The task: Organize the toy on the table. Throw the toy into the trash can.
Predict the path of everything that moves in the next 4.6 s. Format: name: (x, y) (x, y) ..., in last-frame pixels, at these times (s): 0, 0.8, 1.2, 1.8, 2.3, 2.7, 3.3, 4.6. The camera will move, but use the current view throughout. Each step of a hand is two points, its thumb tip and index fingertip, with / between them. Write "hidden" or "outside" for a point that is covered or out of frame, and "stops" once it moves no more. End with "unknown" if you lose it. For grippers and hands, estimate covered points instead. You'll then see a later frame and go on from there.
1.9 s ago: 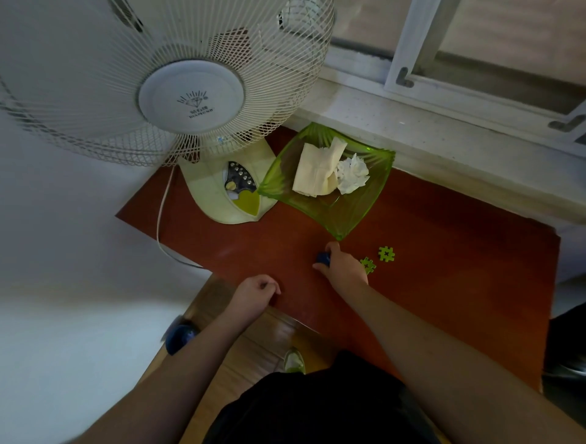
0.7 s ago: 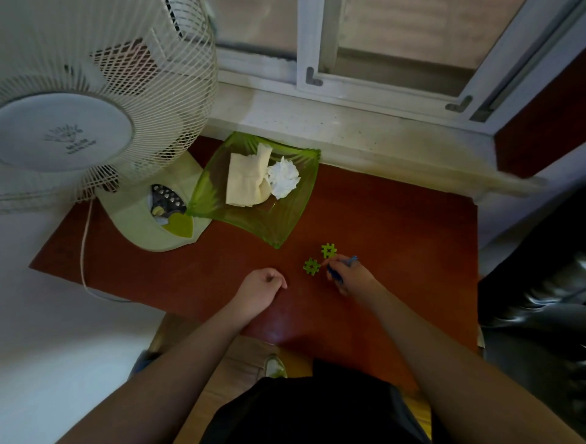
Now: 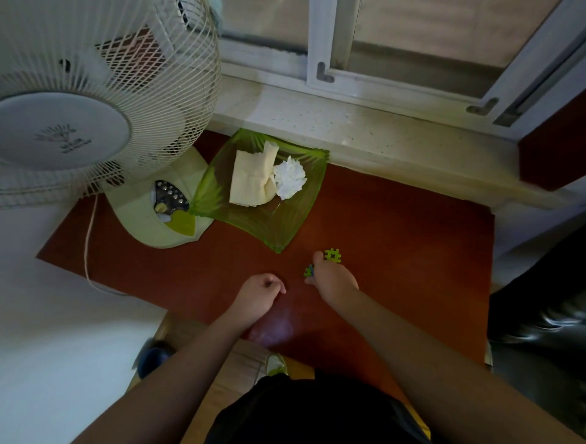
blue snowflake toy pieces: (311, 269) (334, 248) (334, 250) (337, 255) (328, 264) (326, 265) (387, 317) outside
green snowflake toy piece: (309, 272) (326, 251) (326, 253) (327, 257) (319, 265) (318, 265) (382, 302) outside
left hand: (273, 288)/(284, 294) (277, 284)/(286, 291) (273, 287)/(283, 294) (269, 288)/(279, 296) (264, 286)/(274, 294) (256, 290)/(265, 298) (265, 302)/(270, 318) outside
right hand: (307, 278)/(319, 259) (321, 258)/(338, 244) (321, 264)/(344, 242) (322, 263)/(337, 267) (317, 272)/(326, 268) (313, 269)/(327, 275) (392, 298)/(379, 308) outside

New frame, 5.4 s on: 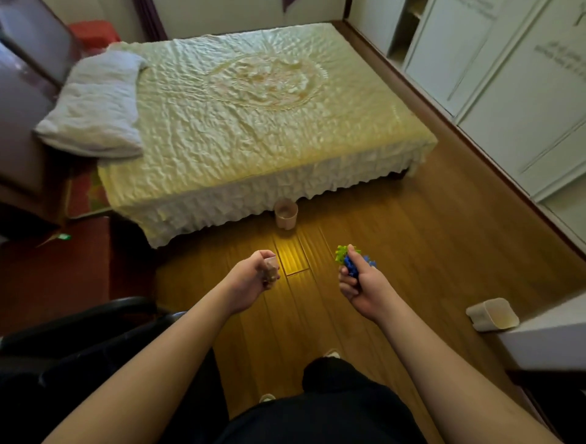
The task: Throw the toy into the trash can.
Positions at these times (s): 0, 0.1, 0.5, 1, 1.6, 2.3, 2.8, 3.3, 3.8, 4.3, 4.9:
blue snowflake toy pieces: (354, 265) (362, 251) (381, 189) (375, 148) (346, 130) (334, 175) (339, 183) (367, 170) (444, 188) (537, 251) (579, 262)
green snowflake toy piece: (342, 254) (351, 241) (370, 180) (365, 141) (339, 126) (329, 173) (334, 181) (361, 166) (440, 181) (534, 241) (579, 255)
small crumpled wrapper: (270, 267) (282, 252) (319, 196) (318, 153) (296, 146) (288, 198) hidden hidden hidden hidden hidden
left hand: (270, 270)/(277, 260) (282, 254)/(288, 243) (320, 197)/(322, 191) (320, 155)/(320, 154) (299, 147)/(296, 145) (290, 200)/(288, 196) (291, 200)/(288, 196) (331, 180)/(332, 176) (409, 163)/(418, 159) (495, 215)/(503, 215) (535, 221)/(544, 224)
right hand: (347, 248)/(343, 263) (356, 236)/(353, 249) (374, 175)/(372, 187) (369, 137)/(368, 147) (342, 123)/(341, 130) (331, 168)/(332, 178) (336, 179)/(337, 183) (363, 165)/(363, 169) (444, 179)/(437, 184) (543, 238)/(527, 243) outside/(573, 256)

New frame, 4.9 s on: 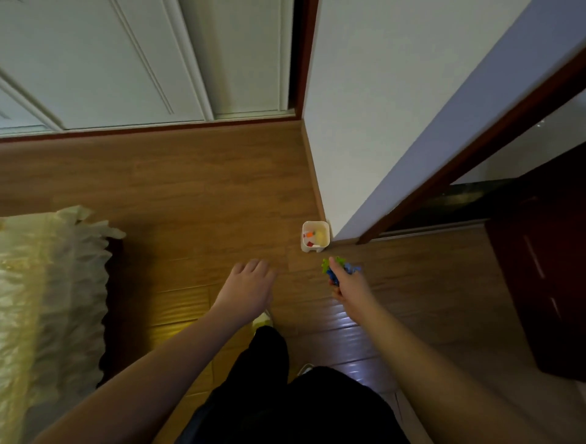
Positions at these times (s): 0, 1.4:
blue snowflake toy pieces: (337, 274) (317, 241)
green snowflake toy piece: (327, 265) (315, 235)
left hand: (271, 286)/(276, 266) (272, 249)/(277, 238)
right hand: (330, 258)/(327, 270) (313, 235)/(319, 238)

